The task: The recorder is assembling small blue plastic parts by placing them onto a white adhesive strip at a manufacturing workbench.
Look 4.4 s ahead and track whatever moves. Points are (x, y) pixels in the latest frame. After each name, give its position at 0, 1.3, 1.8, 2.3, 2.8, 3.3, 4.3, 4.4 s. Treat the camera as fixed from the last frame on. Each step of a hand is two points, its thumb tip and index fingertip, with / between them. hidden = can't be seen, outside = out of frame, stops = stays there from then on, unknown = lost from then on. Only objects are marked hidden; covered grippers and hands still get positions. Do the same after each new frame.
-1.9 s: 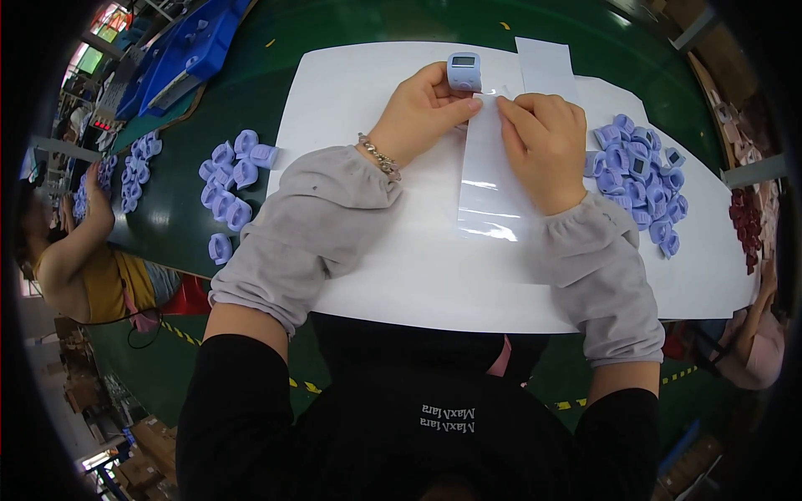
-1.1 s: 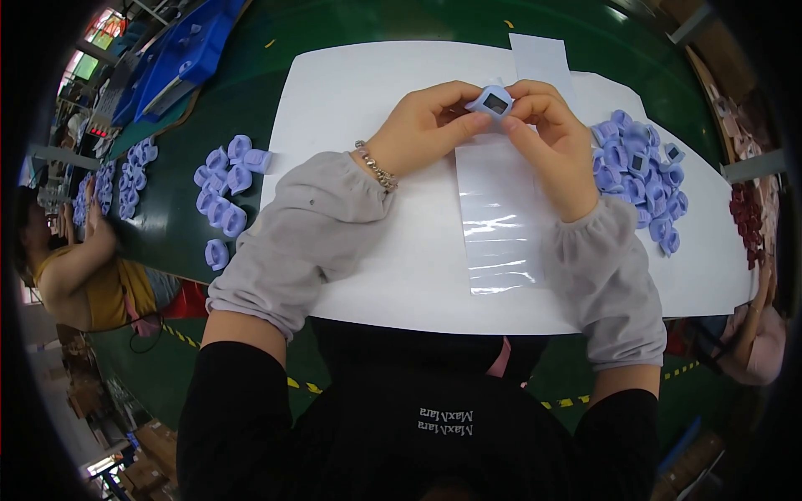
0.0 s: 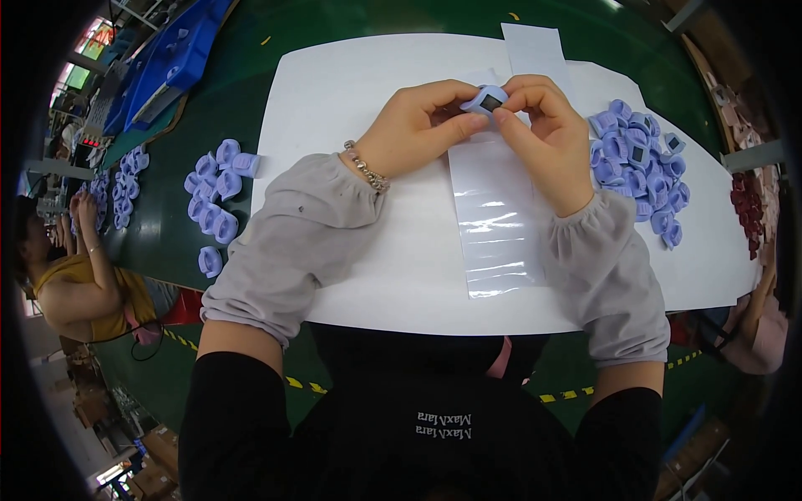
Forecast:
blue finger counter: (247, 164) (247, 164) (242, 164) (495, 83) (498, 87) (492, 80) (474, 63) (468, 64)
glossy white strip of protective films: (494, 214) (494, 214) (494, 214) (494, 214) (494, 214) (503, 218) (494, 178) (487, 171)
left hand: (478, 123)/(484, 103) (461, 112)/(477, 102) (241, 169)/(234, 152) (481, 72)/(482, 100) (493, 106)/(507, 96) (487, 97)/(502, 87) (495, 111)/(485, 73) (490, 108)/(480, 73)
right hand: (500, 116)/(505, 104) (492, 123)/(489, 85) (625, 127)/(637, 97) (488, 125)/(472, 101) (507, 112)/(505, 70) (518, 165)/(511, 117) (513, 118)/(510, 88) (516, 112)/(513, 83)

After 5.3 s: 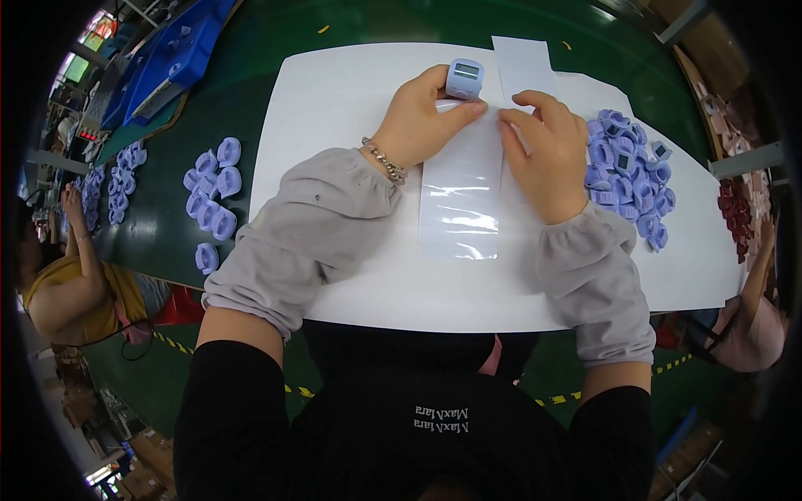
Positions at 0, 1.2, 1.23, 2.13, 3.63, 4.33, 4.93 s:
blue finger counter: (465, 79) (505, 111) (505, 112) (508, 115) hidden hidden hidden
blue finger counter: (229, 150) (229, 150) (229, 150) (229, 150) (498, 109) (500, 107) (455, 70)
glossy white strip of protective films: (461, 180) (466, 224) (466, 224) (466, 224) (466, 224) (466, 224) (473, 215)
left hand: (481, 110)/(470, 89) (492, 132)/(498, 118) (492, 132)/(498, 117) (493, 136)/(502, 118) (485, 85)/(496, 118) (492, 130)/(505, 119) (464, 86)/(468, 82)
right hand: (509, 128)/(507, 116) (515, 127)/(517, 124) (515, 127)/(517, 124) (512, 124)/(513, 111) (494, 131)/(489, 97) (512, 127)/(502, 84) (490, 161)/(485, 132)

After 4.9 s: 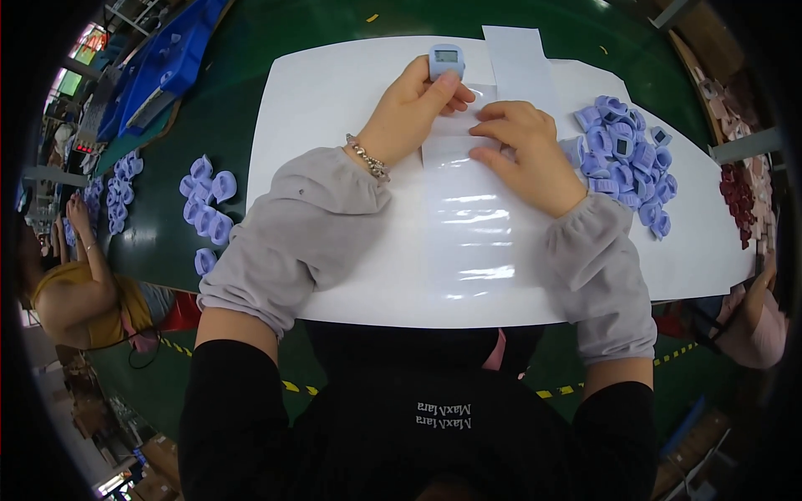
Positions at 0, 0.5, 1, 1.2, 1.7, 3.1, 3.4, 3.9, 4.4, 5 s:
blue finger counter: (446, 63) (442, 61) (460, 75) (483, 99) (493, 111) (501, 125) (619, 107) hidden hidden hidden
blue finger counter: (223, 185) (223, 185) (223, 185) (223, 185) (223, 185) (223, 185) (223, 185) (222, 177) (491, 110) (488, 102)
glossy white strip of protective films: (470, 209) (471, 174) (460, 185) (476, 243) stops
left hand: (456, 78)/(459, 74) (465, 98)/(453, 73) (474, 111)/(470, 86) (481, 119)/(486, 100) (482, 133)/(490, 122) (490, 147)/(496, 126) (407, 104)/(401, 71) (227, 186)/(211, 185) (471, 97)/(479, 98) (486, 122)/(498, 115)
right hand: (486, 153)/(480, 125) (505, 115)/(501, 97) (504, 128)/(507, 122) (512, 121)/(514, 113) (505, 125)/(507, 116) (499, 121)/(495, 101) (589, 103)/(601, 92) (474, 126)/(475, 108) (484, 129)/(483, 85) (498, 130)/(493, 82)

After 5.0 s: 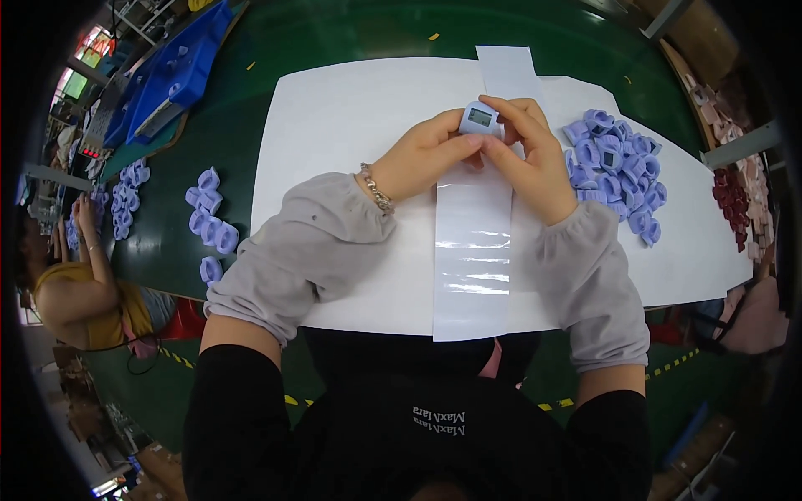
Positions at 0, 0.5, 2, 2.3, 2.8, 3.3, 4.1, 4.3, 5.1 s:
blue finger counter: (479, 119) (474, 113) (458, 101) (481, 124) (483, 128) (484, 129) (489, 143) (572, 134) hidden
blue finger counter: (208, 179) (208, 179) (208, 179) (208, 179) (208, 179) (208, 179) (208, 179) (208, 179) (312, 114)
glossy white strip of protective films: (474, 256) (474, 256) (453, 217) (462, 256) stops
left hand: (477, 139)/(489, 132) (470, 130)/(484, 125) (463, 123)/(471, 109) (478, 147)/(485, 133) (479, 154)/(488, 139) (481, 155)/(490, 139) (484, 172)/(492, 150) (450, 161)/(456, 127) (314, 118)/(301, 114)
right hand: (489, 146)/(483, 100) (488, 157)/(484, 125) (495, 146)/(495, 140) (504, 143)/(504, 135) (497, 144)/(499, 134) (496, 144)/(498, 133) (488, 150)/(487, 124) (560, 139)/(568, 122) (458, 149)/(448, 139)

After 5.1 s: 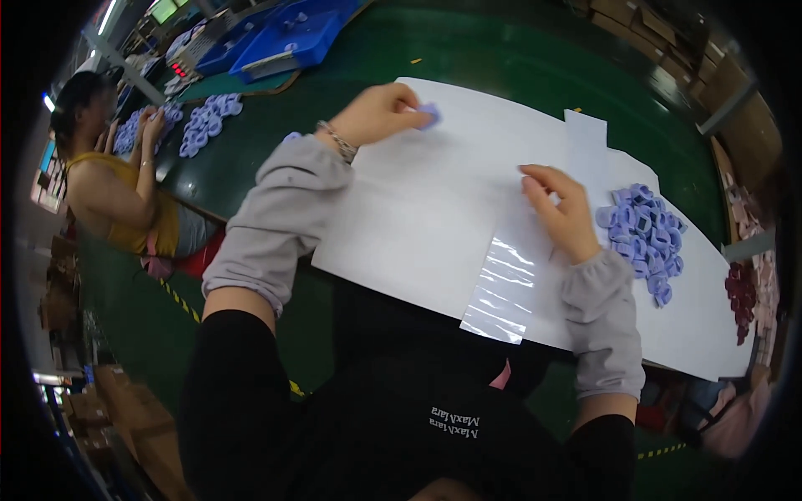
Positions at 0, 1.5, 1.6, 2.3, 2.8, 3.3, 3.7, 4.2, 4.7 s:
blue finger counter: (427, 116) (557, 162) (558, 162) (547, 145) (537, 134) (550, 148) (551, 154) (546, 148) (558, 170)
glossy white strip of protective films: (509, 272) (509, 272) (509, 272) (514, 250) (540, 240) (528, 230) (529, 228) (524, 232) (520, 263)
left hand: (428, 120)/(416, 113) (549, 175)/(558, 174) (551, 173)/(561, 172) (544, 155)/(552, 154) (540, 144)/(544, 146) (550, 181)/(550, 151) (545, 177)/(547, 155) (544, 174)/(546, 156) (549, 183)/(555, 174)
right hand: (535, 181)/(529, 172) (558, 182)/(565, 147) (560, 183)/(567, 149) (541, 219)/(545, 197) (561, 182)/(559, 177) (558, 181)/(558, 161) (562, 182)/(562, 171) (560, 190)/(562, 180) (567, 183)/(568, 179)

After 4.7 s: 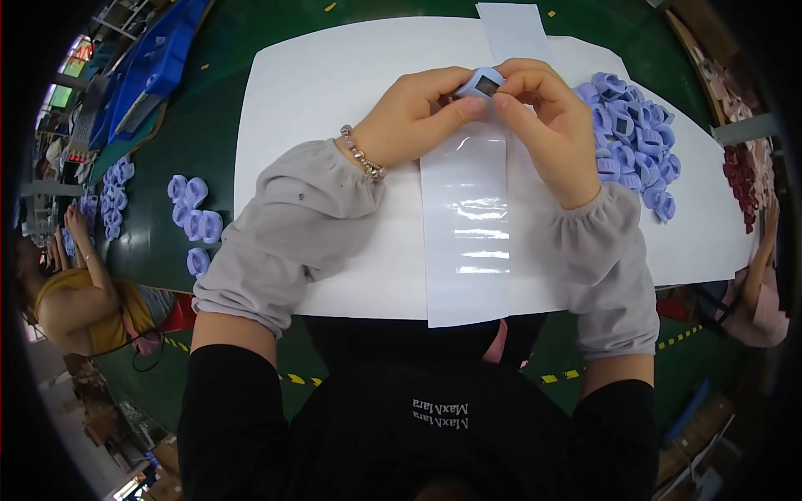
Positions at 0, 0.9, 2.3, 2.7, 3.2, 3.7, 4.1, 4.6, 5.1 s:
blue finger counter: (195, 190) (195, 190) (184, 192) (301, 93) (487, 100) (484, 80) (462, 58) (463, 59) (467, 65)
glossy white strip of protective films: (466, 228) (466, 228) (466, 228) (466, 228) (466, 228) (466, 228) (468, 222) (469, 214) (480, 194)
right hand: (502, 100)/(502, 93) (498, 102)/(501, 94) (653, 87)/(666, 87) (499, 108)/(490, 78) (472, 127)/(466, 70) (489, 114)/(489, 58) (483, 152)/(476, 108) (473, 160)/(468, 120) (475, 149)/(468, 117)

